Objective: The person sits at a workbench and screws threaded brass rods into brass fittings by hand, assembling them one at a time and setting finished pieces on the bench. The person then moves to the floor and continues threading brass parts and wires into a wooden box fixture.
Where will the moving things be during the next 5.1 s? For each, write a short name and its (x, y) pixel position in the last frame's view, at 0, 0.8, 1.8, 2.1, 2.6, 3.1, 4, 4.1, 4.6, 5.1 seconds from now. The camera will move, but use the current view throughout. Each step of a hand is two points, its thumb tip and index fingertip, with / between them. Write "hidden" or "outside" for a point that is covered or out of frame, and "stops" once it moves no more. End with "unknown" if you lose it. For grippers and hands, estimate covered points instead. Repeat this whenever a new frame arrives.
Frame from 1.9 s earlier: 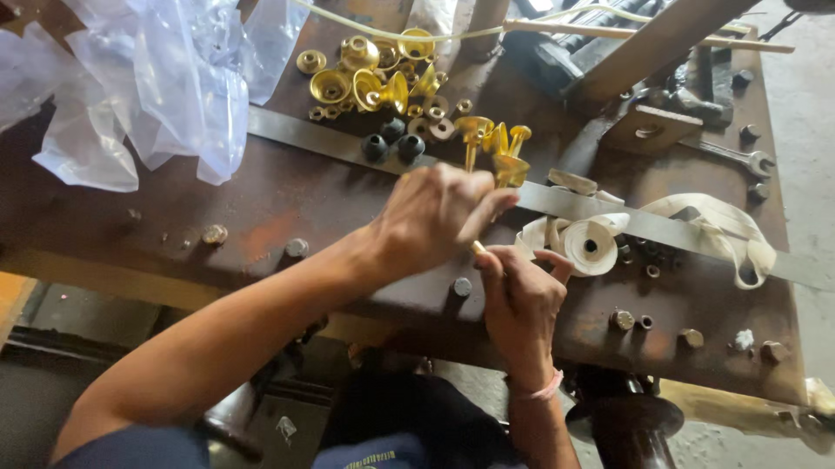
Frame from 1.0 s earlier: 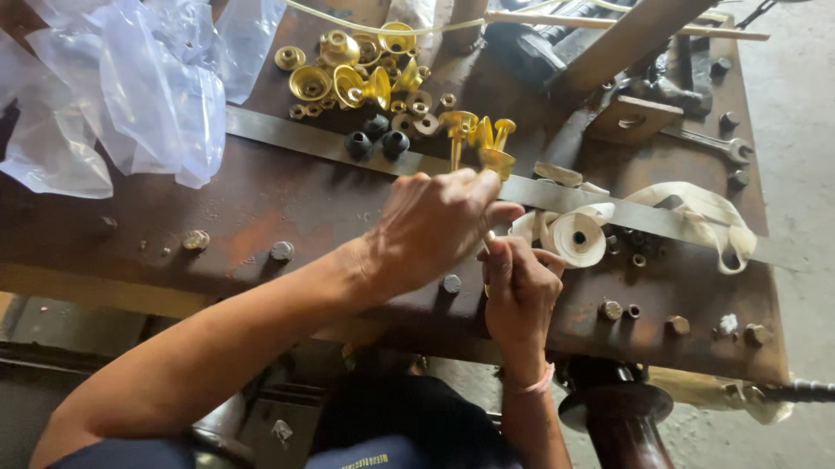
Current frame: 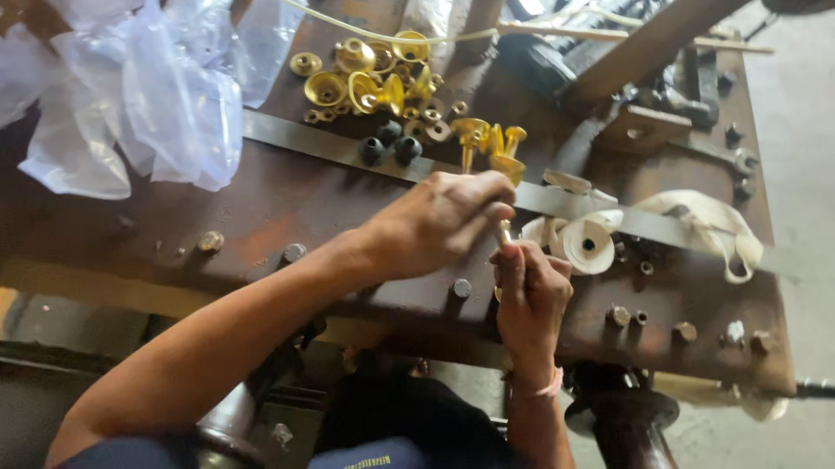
threaded brass rod with flange: (506, 242) (487, 241) (486, 244) (506, 237) (503, 239) (503, 237) (491, 239) (501, 232) (496, 231) (492, 234)
small brass hex nut: hidden (475, 219) hidden hidden hidden hidden (486, 217) (499, 198) hidden hidden
left hand: (525, 205)/(507, 207) (496, 187)/(478, 192) (525, 186)/(495, 182) (517, 199)/(495, 196) (514, 204)/(502, 195) (516, 206)/(506, 195) (511, 196)/(493, 192) (512, 192)/(506, 187) (482, 180)/(454, 184) (492, 153)/(490, 138)
right hand: (508, 244)/(495, 256) (490, 242)/(483, 250) (493, 242)/(487, 250) stops

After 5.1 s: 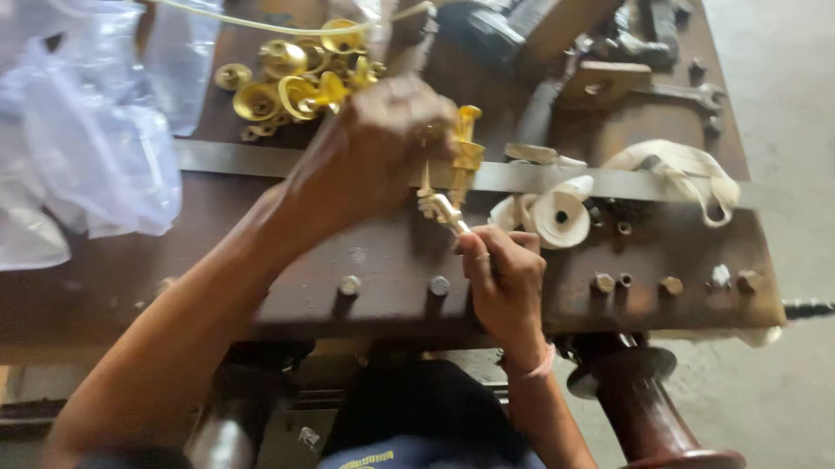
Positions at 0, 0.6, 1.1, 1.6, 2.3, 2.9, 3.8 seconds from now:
small brass hex nut: (449, 215) (457, 209) (449, 213) (445, 211) (461, 199) (440, 197) hidden
left hand: (443, 149)/(439, 134) (396, 175)/(407, 250) (391, 194)/(425, 219) (376, 182)/(425, 185) (349, 167)/(417, 156) (395, 158)/(414, 134) (463, 199)/(441, 194)

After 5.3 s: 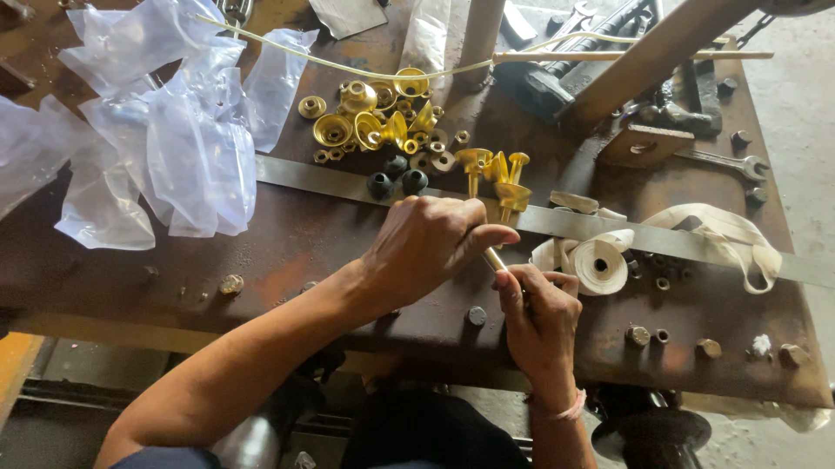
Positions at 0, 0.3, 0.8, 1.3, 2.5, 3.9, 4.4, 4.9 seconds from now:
threaded brass rod with flange: (497, 264) (499, 266) (503, 260) (509, 258) (561, 203) (553, 195) stops
threaded brass rod with flange: (511, 195) (511, 195) (511, 195) (511, 195) (511, 195) (538, 252) (465, 417) outside
left hand: (505, 237)/(470, 233) (504, 240)/(489, 234) (474, 169)/(494, 153) (467, 256)/(480, 244) (451, 116)/(475, 95) (518, 259)/(538, 192) unknown
right hand: (499, 271)/(497, 276) (499, 274)/(498, 277) (505, 271)/(499, 279) (570, 293)/(577, 269) (552, 229)/(573, 216) (512, 271)/(523, 266) unknown

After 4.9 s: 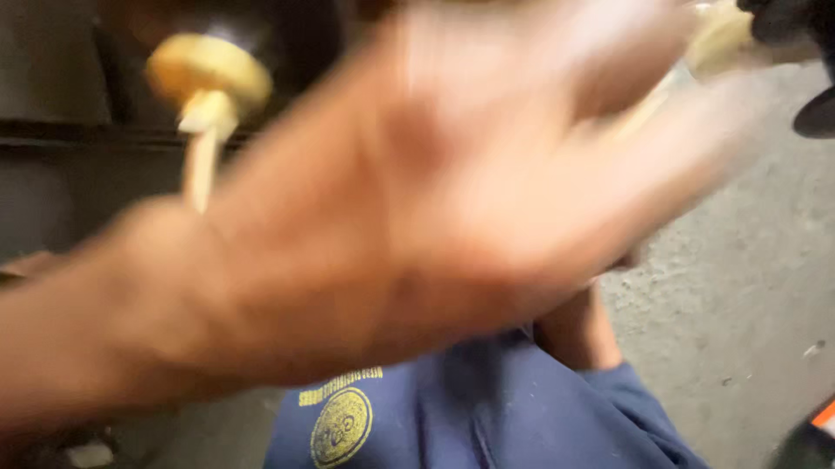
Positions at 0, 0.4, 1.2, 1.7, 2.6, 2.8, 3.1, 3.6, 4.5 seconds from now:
threaded brass rod with flange: (463, 191) (415, 264) (390, 250) (378, 243) (179, 200) (96, 184) hidden hidden hidden
brass cup-shaped cap: (432, 116) (432, 116) (438, 110) (413, 211) hidden hidden hidden hidden hidden
left hand: (545, 206)/(571, 177) (396, 260)/(397, 270) unknown
right hand: (587, 221)/(612, 124) (432, 278)/(439, 259) (401, 121)/(409, 108) (390, 216)/(381, 207) unknown

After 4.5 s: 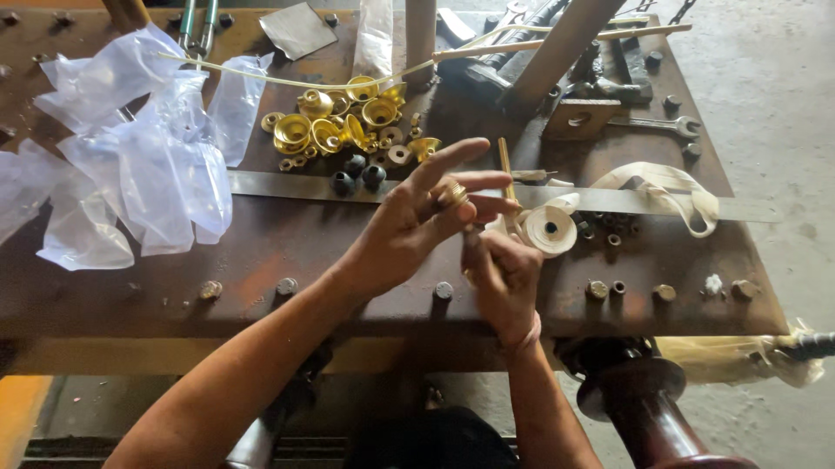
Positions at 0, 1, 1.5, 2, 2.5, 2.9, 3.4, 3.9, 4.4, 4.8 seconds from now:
threaded brass rod with flange: (467, 227) (462, 225) (450, 226) (459, 220) (443, 225) (437, 223) (438, 218) (447, 216) stops
small brass hex nut: hidden hidden hidden hidden (415, 202) (408, 199) (412, 195) (421, 189) stops
left hand: (467, 212)/(484, 152) (424, 172)/(430, 150) (423, 170)/(411, 193) (428, 182)/(430, 186) (424, 176)/(413, 188) (411, 170)/(405, 181) (410, 166)/(401, 181) (374, 119)/(344, 125) (348, 173)/(363, 169) (375, 164)/(381, 162)
right hand: (475, 234)/(470, 265) (456, 222)/(464, 238) (435, 231)/(450, 237) (450, 220)/(458, 229) (442, 223)/(455, 230) (439, 223)/(452, 229) (439, 224)/(451, 230) (446, 216)/(458, 226) (455, 218)/(463, 231) (453, 219)/(463, 231)

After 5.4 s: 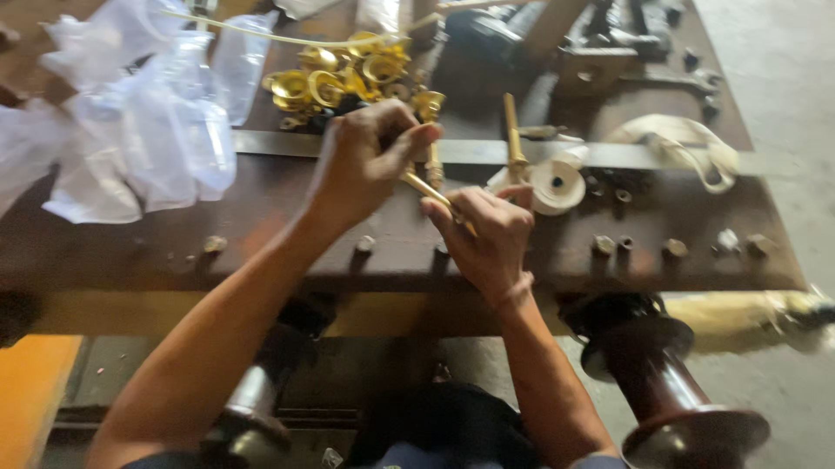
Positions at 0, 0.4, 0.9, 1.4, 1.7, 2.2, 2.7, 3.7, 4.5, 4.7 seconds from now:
threaded brass rod with flange: (437, 199) (454, 187) (471, 192) (532, 265) (517, 226) (459, 210) (441, 220) (454, 214) stops
small brass hex nut: (437, 148) (444, 151) (454, 155) (507, 245) hidden hidden hidden (428, 187) hidden hidden
left hand: (436, 136)/(426, 142) (446, 170)/(444, 117) (460, 178)/(472, 102) (449, 147)/(454, 106) (489, 198)/(494, 186) (467, 155)/(446, 162) (453, 160)/(437, 172) (425, 163)/(421, 172) (441, 173)/(431, 174) (449, 177)/(440, 175)
right hand: (438, 194)/(453, 206) (463, 180)/(461, 208) (487, 175)/(469, 213) (541, 257)/(555, 276) (519, 233)/(525, 243) (461, 211)/(466, 222) (448, 220)/(458, 229) (458, 214)/(465, 224) stops

